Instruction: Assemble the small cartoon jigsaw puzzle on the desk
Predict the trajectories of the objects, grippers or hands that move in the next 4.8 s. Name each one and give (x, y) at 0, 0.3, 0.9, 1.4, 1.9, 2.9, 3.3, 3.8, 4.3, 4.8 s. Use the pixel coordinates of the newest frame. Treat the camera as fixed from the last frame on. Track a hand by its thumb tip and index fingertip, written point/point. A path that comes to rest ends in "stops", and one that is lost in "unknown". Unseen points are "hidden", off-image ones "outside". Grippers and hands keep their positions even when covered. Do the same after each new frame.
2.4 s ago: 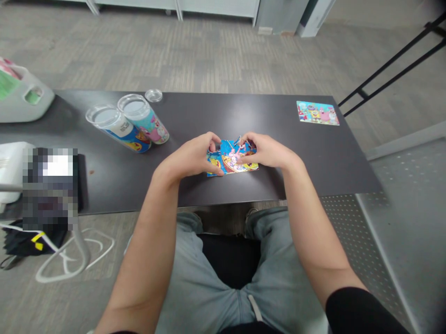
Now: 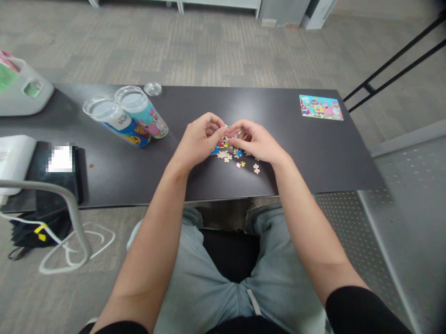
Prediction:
cartoon jigsaw puzzle pieces: (229, 146) (225, 143) (220, 142) (219, 140) (220, 139) (220, 141) (221, 142) (222, 142) stops
left hand: (229, 131)/(223, 131) (219, 143)/(209, 133) (217, 157)/(208, 142) (219, 153)/(209, 137) (217, 158)/(211, 139) (211, 147)/(204, 137) (210, 157)/(201, 151) (209, 155)/(210, 144) (208, 148)/(201, 141) (208, 157)/(198, 155)
right hand: (222, 148)/(227, 137) (235, 153)/(244, 136) (226, 145)/(232, 139) (215, 147)/(220, 137) (227, 137)/(228, 135) (219, 138)/(218, 132) (214, 145)/(219, 136) (217, 137)/(218, 133) (224, 133)/(218, 126) (226, 150)/(227, 137)

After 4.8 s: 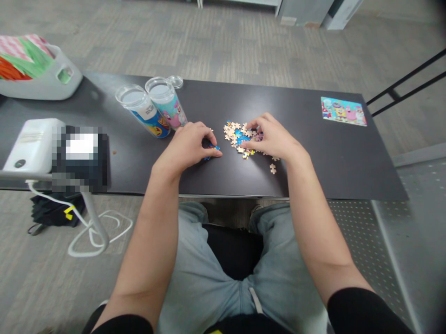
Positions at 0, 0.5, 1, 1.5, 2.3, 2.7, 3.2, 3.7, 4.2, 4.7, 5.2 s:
cartoon jigsaw puzzle pieces: (240, 138) (241, 138) (240, 137) (245, 139) (241, 137) (254, 136) (244, 137) (245, 132) (250, 130) stops
left hand: (224, 152)/(214, 150) (218, 152)/(212, 148) (224, 139)/(221, 137) (210, 158)/(202, 138) (250, 163)/(229, 118) (252, 149)/(249, 128) (223, 152)/(206, 128) (245, 152)/(239, 129) (237, 130)/(237, 127) (229, 152)/(228, 131) (228, 141)/(228, 134)
right hand: (242, 147)/(243, 134) (242, 146)/(242, 133) (238, 148)/(236, 133) (271, 169)/(271, 146) (249, 142)/(246, 136) (254, 146)/(253, 136) (246, 152)/(248, 131) (245, 142)/(248, 138) (262, 137)/(266, 135) (264, 147)/(271, 142) (262, 142)/(267, 141)

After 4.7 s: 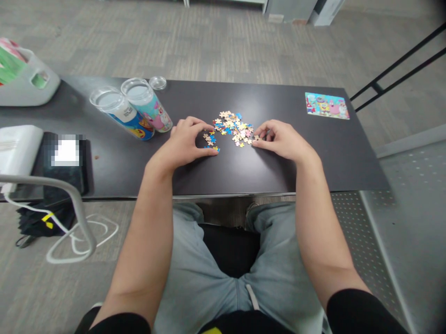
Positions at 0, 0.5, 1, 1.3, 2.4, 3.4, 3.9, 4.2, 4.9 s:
yellow and blue edge piece: hidden (219, 141) (223, 159) (221, 166) stops
blue puzzle piece: hidden hidden hidden hidden (213, 147) (242, 140) (246, 143) (243, 154) (232, 164)
left hand: (215, 151)/(214, 131) (215, 141)/(214, 134) (225, 161)/(217, 157) (214, 154)/(208, 148) (212, 153)/(212, 147) (251, 151)/(238, 141) (253, 148)/(238, 138) (237, 135)/(221, 129) (242, 160)/(235, 154)
right hand: (249, 145)/(256, 140) (248, 140)/(252, 139) (239, 146)/(247, 143) (244, 149)/(249, 143) (253, 149)/(259, 144) (238, 149)/(246, 147) (237, 148)/(248, 147) (233, 157)/(244, 156) (262, 140)/(265, 141)

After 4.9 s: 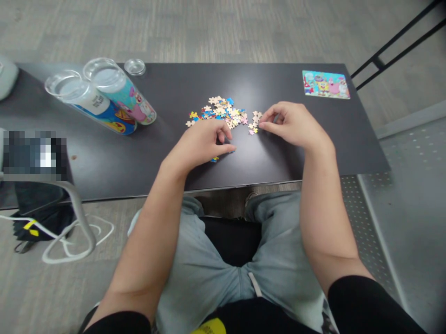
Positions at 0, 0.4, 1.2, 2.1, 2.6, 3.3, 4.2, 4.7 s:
blue puzzle piece: (225, 157) (219, 164) stops
pink and yellow puzzle piece: (253, 130) (250, 133) (247, 144) (256, 141) (266, 138) stops
blue and pink puzzle piece: hidden hidden hidden hidden (254, 119) (216, 160) stops
left hand: (236, 150)/(228, 145) (224, 160)/(217, 148) (245, 144)/(240, 144) (223, 128)/(218, 130) (228, 127)/(215, 129) (222, 129)/(214, 129) (224, 139)/(215, 139) (227, 127)/(222, 127)
right hand: (257, 127)/(260, 128) (250, 138)/(251, 136) (247, 135)/(252, 132) (246, 145)/(263, 139) (252, 122)/(260, 121) (234, 148)/(243, 146) (259, 120)/(265, 119) (265, 122)/(268, 117)

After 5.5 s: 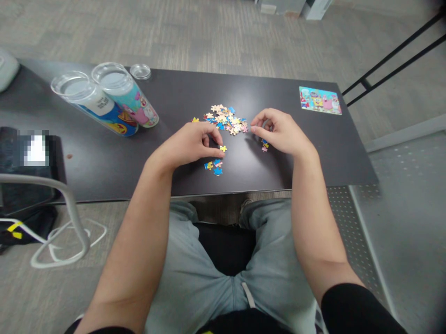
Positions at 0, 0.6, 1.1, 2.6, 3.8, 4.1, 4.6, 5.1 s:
yellow puzzle piece: (223, 148) (221, 151) (215, 161) stops
light blue puzzle piece: hidden hidden hidden (201, 128) (230, 164) stops
blue and orange puzzle piece: hidden hidden hidden hidden (220, 127) (227, 131) (223, 154) (223, 157)
left hand: (234, 152)/(218, 149) (189, 122)/(185, 123) (195, 131)/(187, 134) (199, 136)/(193, 130) (228, 131)/(214, 128) (230, 140)/(219, 136) (202, 120)/(193, 120) (204, 134)/(197, 128)
right hand: (251, 132)/(252, 131) (218, 152)/(228, 152) (221, 145)/(232, 148) (243, 124)/(244, 125) (224, 153)/(230, 151) (220, 133)/(231, 136) (222, 153)/(232, 157) (227, 153)/(234, 152)

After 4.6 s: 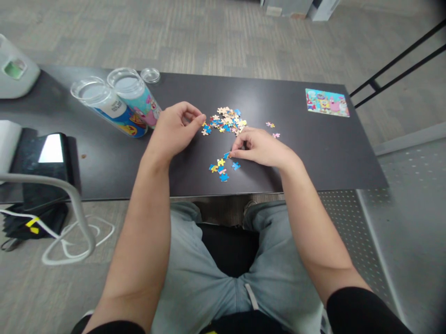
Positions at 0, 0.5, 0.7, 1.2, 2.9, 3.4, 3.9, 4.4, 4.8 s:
pink puzzle piece: hidden hidden hidden hidden (249, 130) (249, 130) (253, 129) (258, 126) (260, 131)
left hand: (208, 122)/(200, 122) (210, 136)/(203, 130) (216, 137)/(210, 130) (223, 137)/(213, 126) (217, 133)/(209, 130) (240, 135)/(239, 124) (242, 135)/(245, 126) (246, 148)/(242, 150) (245, 155)/(241, 154)
right hand: (227, 154)/(237, 158) (233, 154)/(239, 154) (241, 141)/(250, 142) (255, 127)/(258, 132) (278, 119)/(277, 120) (257, 126)/(262, 125) (244, 133)/(253, 132) (254, 126)/(255, 123) (259, 130)/(261, 126)

